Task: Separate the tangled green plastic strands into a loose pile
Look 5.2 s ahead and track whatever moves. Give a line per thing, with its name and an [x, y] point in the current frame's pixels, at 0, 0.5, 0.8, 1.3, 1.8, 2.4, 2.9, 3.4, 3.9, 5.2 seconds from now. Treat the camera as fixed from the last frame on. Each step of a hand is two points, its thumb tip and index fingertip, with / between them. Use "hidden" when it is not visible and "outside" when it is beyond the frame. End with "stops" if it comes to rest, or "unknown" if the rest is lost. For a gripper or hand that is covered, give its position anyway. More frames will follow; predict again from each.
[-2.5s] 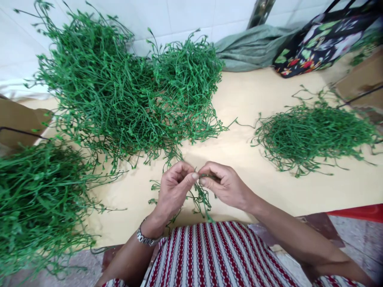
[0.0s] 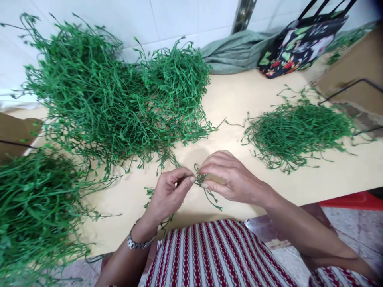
tangled green plastic strand bunch: [202, 180] [203, 185] [203, 190] [204, 206] [208, 206] [209, 216] [210, 217] [217, 191] [220, 193] [220, 175]
left hand: [195, 178]/[195, 185] [197, 181]/[198, 186] [206, 192]/[202, 200] [203, 201]/[200, 211] [204, 201]/[202, 207] [206, 213]/[203, 224] [203, 211]/[200, 221] [199, 189]/[196, 198] [193, 194]/[192, 203] [217, 192]/[214, 195]
right hand: [201, 185]/[200, 177] [202, 183]/[203, 184] [203, 187]/[203, 192] [204, 199]/[210, 206] [205, 193]/[207, 202] [206, 219]/[216, 222] [215, 219]/[217, 228] [227, 185]/[219, 189] [251, 190]/[237, 186] unknown

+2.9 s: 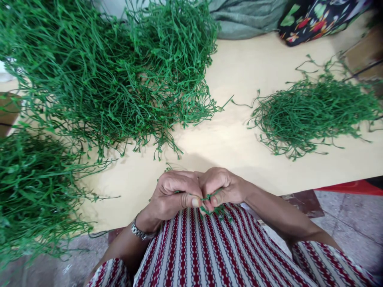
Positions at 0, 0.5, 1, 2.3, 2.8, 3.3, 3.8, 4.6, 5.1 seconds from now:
tangled green plastic strand bunch: [209, 206] [219, 178] [222, 181] [222, 160] [219, 161] [218, 160] [212, 150] [203, 156] [205, 168]
left hand: [203, 201]/[198, 209] [198, 176]/[195, 185] [191, 180]/[190, 190] [217, 178]/[214, 181] [224, 187]/[222, 190] [217, 157]/[214, 167] [201, 141]/[198, 152] [197, 157]/[202, 160] [196, 163]/[198, 173]
right hand: [215, 208]/[216, 215] [230, 172]/[220, 176] [259, 178]/[241, 173] unknown

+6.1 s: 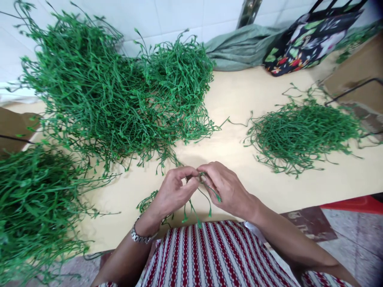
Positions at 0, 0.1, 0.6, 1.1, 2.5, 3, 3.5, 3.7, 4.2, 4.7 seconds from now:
tangled green plastic strand bunch: [201, 187] [202, 190] [197, 203] [203, 181] [208, 187] [205, 191] [212, 210] [209, 202] [202, 183] [204, 191]
left hand: [195, 179]/[200, 185] [201, 180]/[199, 189] [200, 194]/[190, 208] [200, 176]/[201, 179] [209, 188]/[198, 199] [204, 195]/[195, 204] [209, 203]/[197, 217] [204, 197]/[203, 204] [201, 185]/[198, 188] [202, 187]/[196, 196]
right hand: [205, 179]/[199, 175] [203, 181]/[199, 182] [207, 197]/[214, 205] [199, 181]/[194, 172] [209, 187]/[213, 192] [207, 193]/[217, 198] [218, 215]/[224, 220] [223, 183]/[222, 192] [199, 191]/[198, 187] [199, 194]/[202, 194]

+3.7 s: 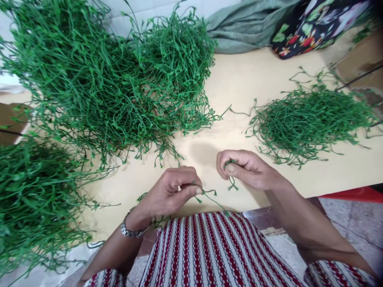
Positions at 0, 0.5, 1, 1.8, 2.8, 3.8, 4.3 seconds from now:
tangled green plastic strand bunch: [208, 195] [201, 175] [203, 183] [206, 193] [202, 182] [202, 185] [207, 196]
left hand: [203, 189]/[202, 196] [200, 177]/[197, 180] [201, 179]/[195, 188] [199, 187]/[196, 189] [192, 168]/[189, 175] [201, 187]/[201, 187] [198, 192]/[202, 200]
right hand: [223, 175]/[222, 184] [197, 183]/[197, 179] [198, 186]/[201, 186] [226, 172]/[219, 176] [306, 116]/[302, 106] [205, 183]/[204, 188] [208, 189]/[210, 197]

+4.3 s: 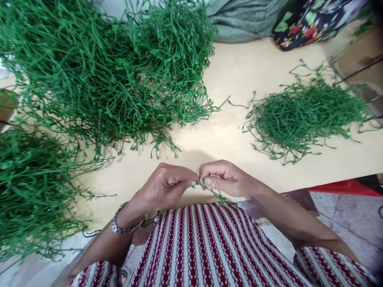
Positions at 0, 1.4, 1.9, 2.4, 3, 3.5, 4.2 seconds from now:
small green plastic strand clump: [152, 218] [152, 218] [152, 218] [152, 218] [140, 210] [164, 184] [178, 182]
left hand: [194, 181]/[197, 190] [187, 160]/[190, 157] [191, 141]/[195, 145] [134, 167]/[143, 162] [127, 166]/[136, 161] [164, 174]/[175, 170] [184, 166]/[183, 170]
right hand: [203, 178]/[206, 186] [309, 106]/[297, 94] unknown

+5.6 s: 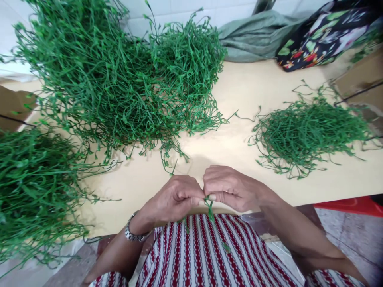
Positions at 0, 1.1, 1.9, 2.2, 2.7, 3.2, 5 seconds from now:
small green plastic strand clump: [208, 207] [202, 201] hidden hidden [214, 172] [209, 171] [211, 175]
left hand: [207, 199]/[199, 214] [197, 197]/[192, 209] unknown
right hand: [210, 199]/[216, 206] [211, 199]/[215, 206] [223, 176]/[227, 180] [288, 139]/[276, 149] [305, 117]/[298, 118] unknown

